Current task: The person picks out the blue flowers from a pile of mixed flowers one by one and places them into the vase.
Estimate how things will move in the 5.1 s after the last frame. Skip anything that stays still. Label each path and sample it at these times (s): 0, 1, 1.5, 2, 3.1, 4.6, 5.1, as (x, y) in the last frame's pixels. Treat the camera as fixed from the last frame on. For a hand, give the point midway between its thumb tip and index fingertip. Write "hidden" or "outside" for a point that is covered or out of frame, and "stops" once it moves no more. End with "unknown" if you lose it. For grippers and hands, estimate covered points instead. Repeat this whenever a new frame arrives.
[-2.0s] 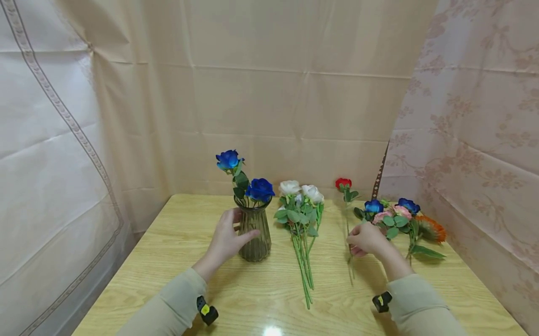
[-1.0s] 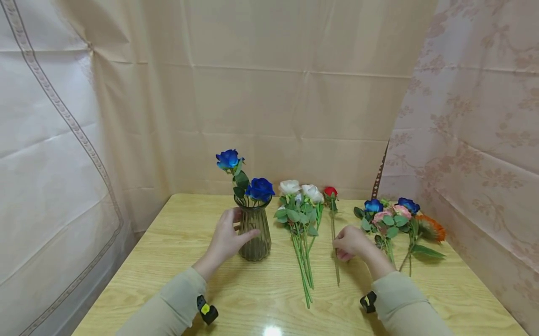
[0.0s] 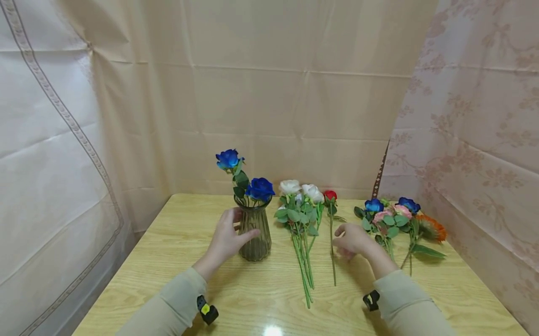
right hand: (335, 239) (347, 219) (359, 216) (373, 219) (392, 244) (396, 264) (393, 260)

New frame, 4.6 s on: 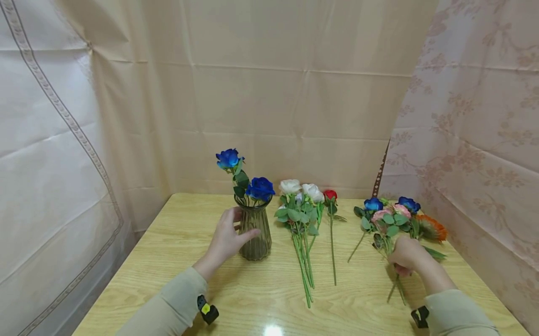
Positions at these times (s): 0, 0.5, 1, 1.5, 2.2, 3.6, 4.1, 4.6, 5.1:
pink flower sprig: (390, 230) (389, 229) (387, 225) (390, 213) (377, 198) (329, 215) (323, 220) stops
right hand: (396, 264) (393, 259) (392, 251) (389, 243) (377, 228) (333, 238) (326, 245) (323, 242) (329, 222)

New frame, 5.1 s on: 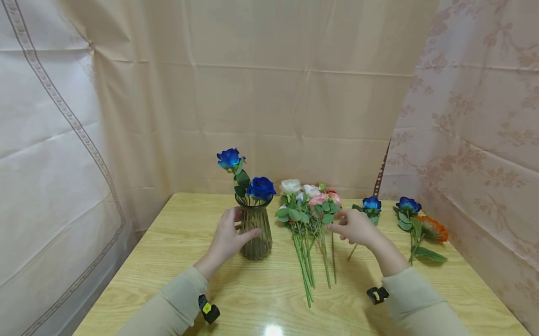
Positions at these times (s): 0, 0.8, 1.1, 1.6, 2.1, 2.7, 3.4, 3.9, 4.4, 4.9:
right hand: (330, 222) (347, 194) (352, 197) (361, 207) (357, 230) (354, 241) (357, 250) (367, 250) unknown

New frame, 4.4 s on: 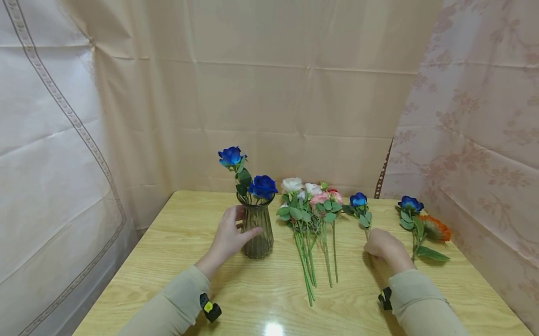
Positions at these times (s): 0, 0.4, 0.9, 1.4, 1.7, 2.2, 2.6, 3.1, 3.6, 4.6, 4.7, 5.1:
blue rose: (367, 220) (364, 220) (365, 221) (363, 218) (363, 216) (365, 207) (366, 197) (367, 185) (361, 181) (347, 190) stops

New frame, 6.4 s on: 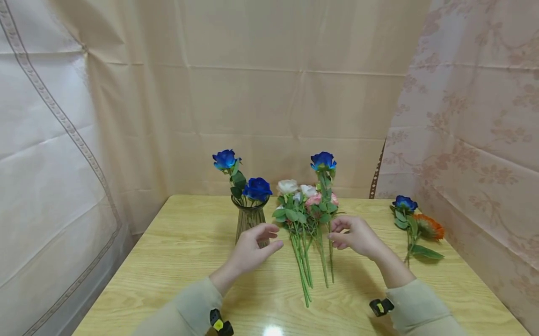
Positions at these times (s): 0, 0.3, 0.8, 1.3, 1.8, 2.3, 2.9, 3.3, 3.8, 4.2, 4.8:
blue rose: (326, 191) (324, 192) (321, 191) (319, 190) (314, 191) (310, 193) (309, 192) (310, 188) (309, 182) (301, 175) (279, 163)
left hand: (282, 235) (291, 230) (300, 220) (306, 214) (312, 211) (315, 213) (315, 216) (315, 214) (313, 210) (305, 201) (287, 189)
right hand: (330, 233) (329, 234) (326, 234) (323, 233) (318, 234) (316, 234) (315, 235) (317, 229) (319, 214) (316, 209) (308, 208)

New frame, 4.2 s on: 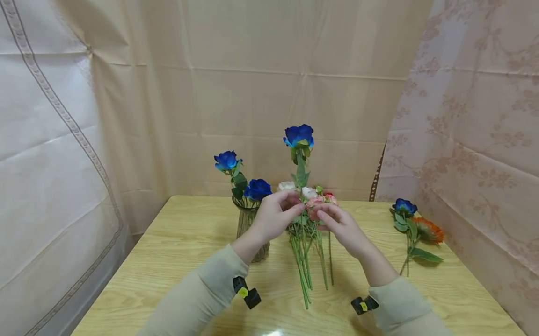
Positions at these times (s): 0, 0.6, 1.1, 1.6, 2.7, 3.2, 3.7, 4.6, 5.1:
blue rose: (302, 176) (280, 165) (262, 155) (244, 147) (220, 137) (219, 141) (227, 158) (237, 178) (242, 189)
left hand: (305, 202) (287, 190) (270, 182) (253, 173) (234, 158) (233, 162) (238, 176) (241, 199) (239, 200)
right hand: (316, 211) (308, 209) (302, 204) (296, 200) (286, 182) (282, 178) (276, 180) (273, 189) (274, 189)

